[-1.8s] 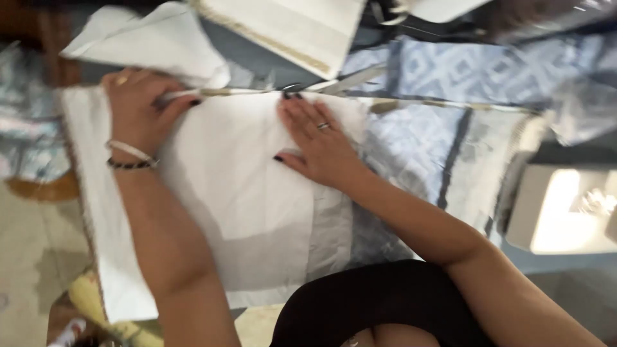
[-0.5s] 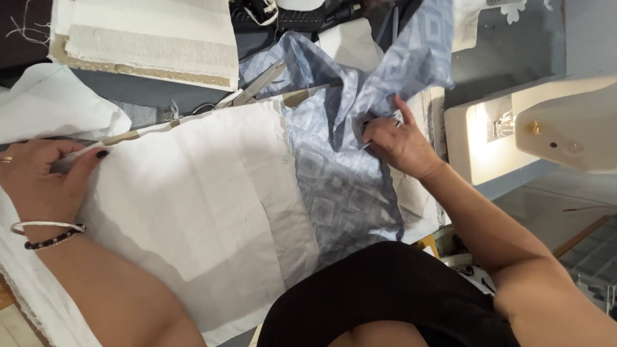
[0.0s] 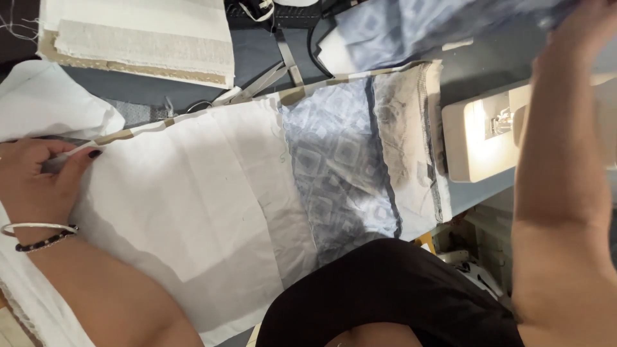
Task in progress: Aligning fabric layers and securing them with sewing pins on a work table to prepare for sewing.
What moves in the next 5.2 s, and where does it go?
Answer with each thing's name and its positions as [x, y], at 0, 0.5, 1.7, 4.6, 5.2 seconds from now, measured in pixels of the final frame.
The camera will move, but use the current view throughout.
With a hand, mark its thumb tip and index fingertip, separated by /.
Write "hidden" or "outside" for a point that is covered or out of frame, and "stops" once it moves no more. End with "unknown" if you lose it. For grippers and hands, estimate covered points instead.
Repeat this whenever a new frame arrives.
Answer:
white and blue patchwork fabric panel: [227, 207] [228, 200] [227, 216] [227, 213] [233, 219]
blue diamond-patterned fabric scrap: [452, 44] [517, 7] [468, 60] stops
folded cream fabric with tan edge: [140, 40] [140, 40] [140, 40] [510, 42] [515, 41]
left hand: [92, 147]/[72, 148] [94, 145]/[77, 147] [85, 155]/[69, 161] [83, 158]/[71, 166] [94, 160]/[73, 164]

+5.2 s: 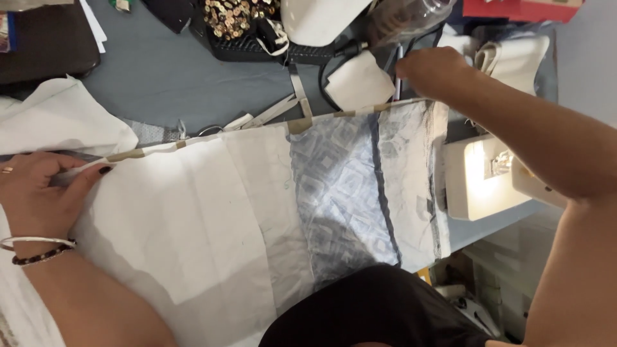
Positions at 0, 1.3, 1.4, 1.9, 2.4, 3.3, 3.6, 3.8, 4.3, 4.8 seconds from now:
white and blue patchwork fabric panel: [231, 231] [227, 244] [229, 247] [225, 251] [221, 251] [215, 253] [215, 251] [216, 255] [219, 251] [206, 260]
left hand: [102, 164]/[82, 167] [110, 153]/[96, 157] [110, 152]/[99, 156] [105, 160]/[98, 160] [98, 155]/[96, 159] [88, 153]/[94, 161] [88, 154]/[96, 159] [92, 146]/[91, 165] [82, 155]/[84, 158] [78, 158]/[88, 158]
right hand: [428, 74]/[403, 77] outside outside outside outside [115, 166]/[103, 161] [125, 145]/[118, 151] [109, 182]/[95, 185] [105, 176]/[103, 177] [95, 174]/[98, 174]

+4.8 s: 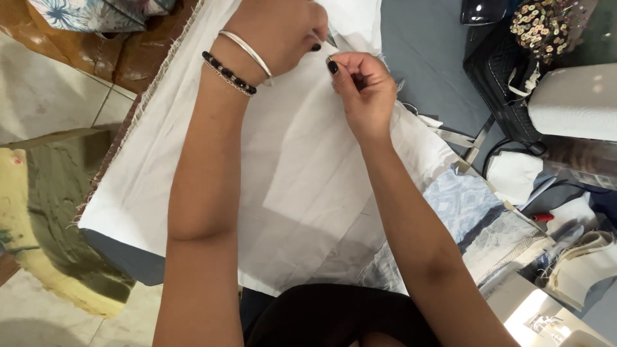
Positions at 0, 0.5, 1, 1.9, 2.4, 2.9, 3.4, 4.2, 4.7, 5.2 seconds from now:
white and blue patchwork fabric panel: [318, 198] [320, 199] [317, 188] [331, 195] [328, 199] [316, 198] [321, 202] [326, 191] [327, 197] [331, 198]
left hand: [313, 35]/[314, 41] [314, 45]/[327, 53] unknown
right hand: [336, 63]/[333, 64] [333, 66]/[338, 68] [379, 101]/[392, 86] [406, 132]/[421, 115] [419, 118]/[415, 125] [563, 68]/[558, 63] [573, 65]/[556, 71] [416, 127]/[413, 127] [408, 132]/[411, 129] [411, 132]/[410, 128]

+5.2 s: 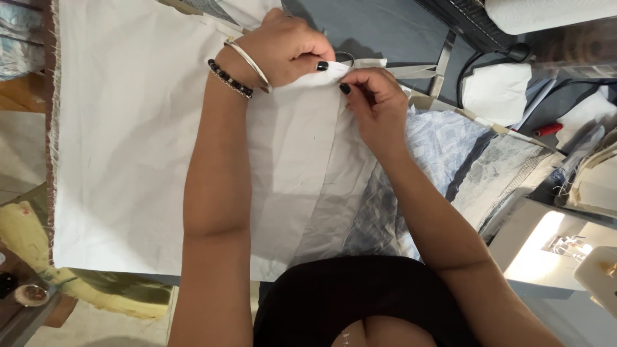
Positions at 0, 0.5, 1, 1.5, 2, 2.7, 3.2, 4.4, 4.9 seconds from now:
white and blue patchwork fabric panel: [304, 173] [301, 173] [301, 162] [297, 165] [297, 165] [301, 157] [301, 163] [294, 157] [295, 164]
left hand: [310, 58]/[319, 76] [314, 46]/[325, 61] [305, 40]/[308, 29] [397, 159]/[387, 114] [372, 136]/[385, 124] [369, 138]/[388, 109] [394, 143]/[395, 107] [438, 154]/[454, 122] [438, 152]/[446, 119]
right hand: [349, 85]/[344, 82] [359, 74]/[363, 61] outside [481, 43]/[465, 62] [450, 143]/[439, 131] [460, 124]/[468, 129] [467, 114]/[473, 127] [496, 141]/[496, 148] [513, 140]/[512, 137]

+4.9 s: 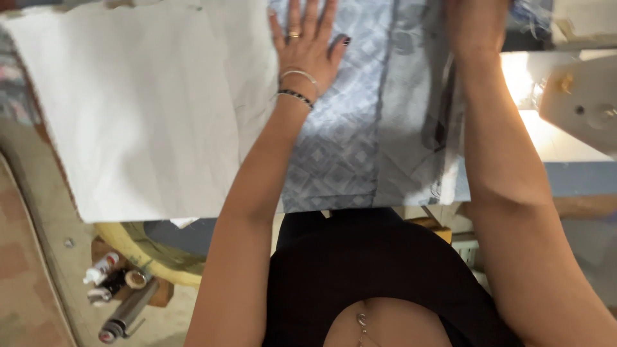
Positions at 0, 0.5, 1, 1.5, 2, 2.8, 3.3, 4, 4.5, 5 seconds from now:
white and blue patchwork fabric panel: [251, 111] [262, 111] [269, 113] [260, 117] [262, 130] [258, 130] [259, 127] [258, 135] [273, 124] [260, 135]
left hand: [345, 38]/outside [336, 32]/[332, 0] [158, 175]/[129, 168] [105, 171]/[80, 179] [67, 148]/[60, 181] [80, 182]/[87, 180] [75, 184]/[84, 187] [231, 206]/[222, 209] [241, 196]/[231, 207] [240, 208]/[236, 208]
right hand: outside [463, 8]/outside [457, 35]/[460, 28] [436, 201]/[451, 183] [453, 184]/[456, 182] [461, 157]/[458, 149] [462, 151]/[464, 158] [354, 163]/[353, 156] [252, 178]/[236, 178] [245, 193]/[249, 183]

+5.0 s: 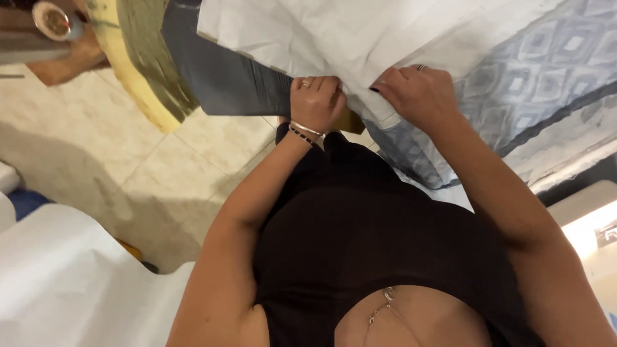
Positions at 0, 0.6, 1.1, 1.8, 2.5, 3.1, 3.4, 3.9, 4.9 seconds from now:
white and blue patchwork fabric panel: [405, 48] [429, 55] [471, 20] [478, 26] [514, 24] [528, 20] [535, 21] [534, 22] [496, 19]
left hand: [339, 89]/[338, 85] [314, 117]/[319, 115] [373, 69]/[392, 58] outside outside outside outside outside [600, 70]/outside
right hand: [378, 84]/[391, 81] [361, 70]/[372, 69] [587, 49]/[612, 28] outside outside outside outside outside [614, 108]/outside

